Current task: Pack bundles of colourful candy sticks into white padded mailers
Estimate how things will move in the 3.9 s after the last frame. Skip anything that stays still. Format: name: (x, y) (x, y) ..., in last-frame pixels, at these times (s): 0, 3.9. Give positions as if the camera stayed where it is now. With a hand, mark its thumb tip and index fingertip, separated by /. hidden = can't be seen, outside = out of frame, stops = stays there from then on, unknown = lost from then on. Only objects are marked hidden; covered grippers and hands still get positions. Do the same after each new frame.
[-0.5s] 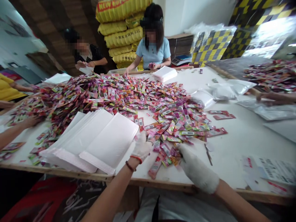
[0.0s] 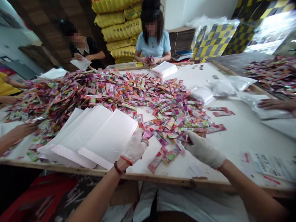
bundle of colourful candy sticks: (178, 141) (164, 130)
left hand: (149, 140)/(148, 137) (157, 141)/(158, 137)
right hand: (184, 142)/(182, 140) (164, 129)/(165, 126)

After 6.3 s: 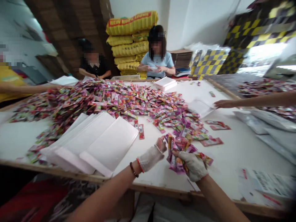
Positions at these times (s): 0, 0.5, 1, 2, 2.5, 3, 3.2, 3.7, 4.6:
white padded mailer: (111, 146) (116, 142) (157, 146) (148, 141) (149, 140) (151, 137) (150, 141) (144, 140) (163, 140)
bundle of colourful candy sticks: hidden (184, 160) (191, 165) (175, 157) (174, 157) (174, 159) (174, 160) (171, 158) (167, 132)
left hand: (163, 145)/(165, 150) (101, 157)/(107, 156) (173, 161)/(175, 160) (172, 145)/(175, 147) (170, 148)/(170, 147) (173, 149)/(173, 148) (170, 148)/(171, 146) (164, 148)/(166, 147) unknown

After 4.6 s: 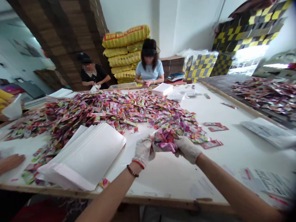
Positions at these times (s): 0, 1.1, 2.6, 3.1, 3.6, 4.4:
white padded mailer: (163, 147) (169, 132) (172, 199) (171, 184) (172, 192) (166, 176)
bundle of colourful candy sticks: (166, 139) (178, 124) hidden hidden hidden hidden
right hand: (171, 140)/(171, 145) (192, 134)/(201, 142) (152, 171)/(153, 151) outside outside/(225, 219) (187, 189)/(191, 193)

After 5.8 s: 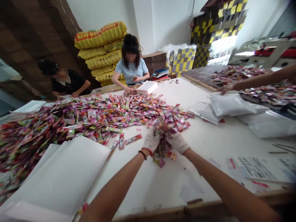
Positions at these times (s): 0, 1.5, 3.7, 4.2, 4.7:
bundle of colourful candy sticks: (163, 141) (162, 148) hidden (173, 155) (164, 160)
left hand: (158, 135)/(159, 131) (163, 167)/(161, 159) (144, 155)/(143, 151) (154, 148)/(152, 146) (153, 164)/(156, 157)
right hand: (164, 134)/(162, 130) (172, 145)/(175, 142) unknown

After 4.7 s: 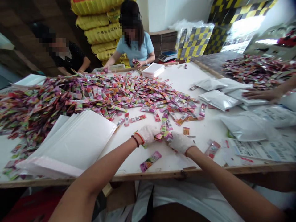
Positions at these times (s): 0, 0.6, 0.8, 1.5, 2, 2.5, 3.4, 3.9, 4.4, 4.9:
white padded mailer: (78, 143) (78, 143) (78, 143) (78, 143) (78, 143) (78, 143) (78, 143) (90, 140) (140, 138) (136, 135)
bundle of colourful candy sticks: (166, 137) (149, 162) (159, 144) (168, 116) (165, 112) (153, 115) (161, 138) (165, 142) (168, 146) (161, 143)
left hand: (156, 139)/(159, 134) (139, 145)/(141, 142) (138, 130)/(141, 123) (137, 123)/(135, 119) (136, 122)/(135, 115) (147, 118)/(148, 114) (133, 136)/(136, 132) (83, 156)/(88, 154) (158, 141)/(159, 145) (159, 136)/(162, 138)
right hand: (170, 142)/(171, 139) (154, 162)/(152, 160) (163, 143)/(160, 142) (166, 119)/(167, 118) (167, 119)/(166, 111) (158, 119)/(157, 116) (159, 135)/(159, 134) (162, 139)/(160, 138) (169, 152)/(166, 140) (163, 148)/(160, 141)

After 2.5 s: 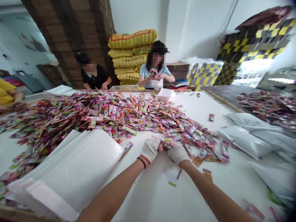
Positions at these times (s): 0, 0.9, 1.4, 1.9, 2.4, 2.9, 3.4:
white padded mailer: (79, 173) (79, 173) (95, 168) (151, 177) (146, 173) (151, 167) (156, 157)
bundle of colourful candy sticks: (166, 145) (178, 185) (184, 194) (186, 198) (177, 189) (175, 189) (177, 195)
left hand: (159, 148)/(160, 142) (145, 176)/(148, 169) (82, 191)/(87, 188) (172, 185)/(174, 192) (175, 180)/(178, 184) (174, 181)/(174, 176) (175, 181)/(174, 181)
right hand: (171, 150)/(170, 146) (176, 180)/(175, 177) (181, 189)/(177, 184) (188, 210)/(183, 187) (180, 199)/(175, 186) (175, 197)/(174, 187) (173, 187)/(175, 179)

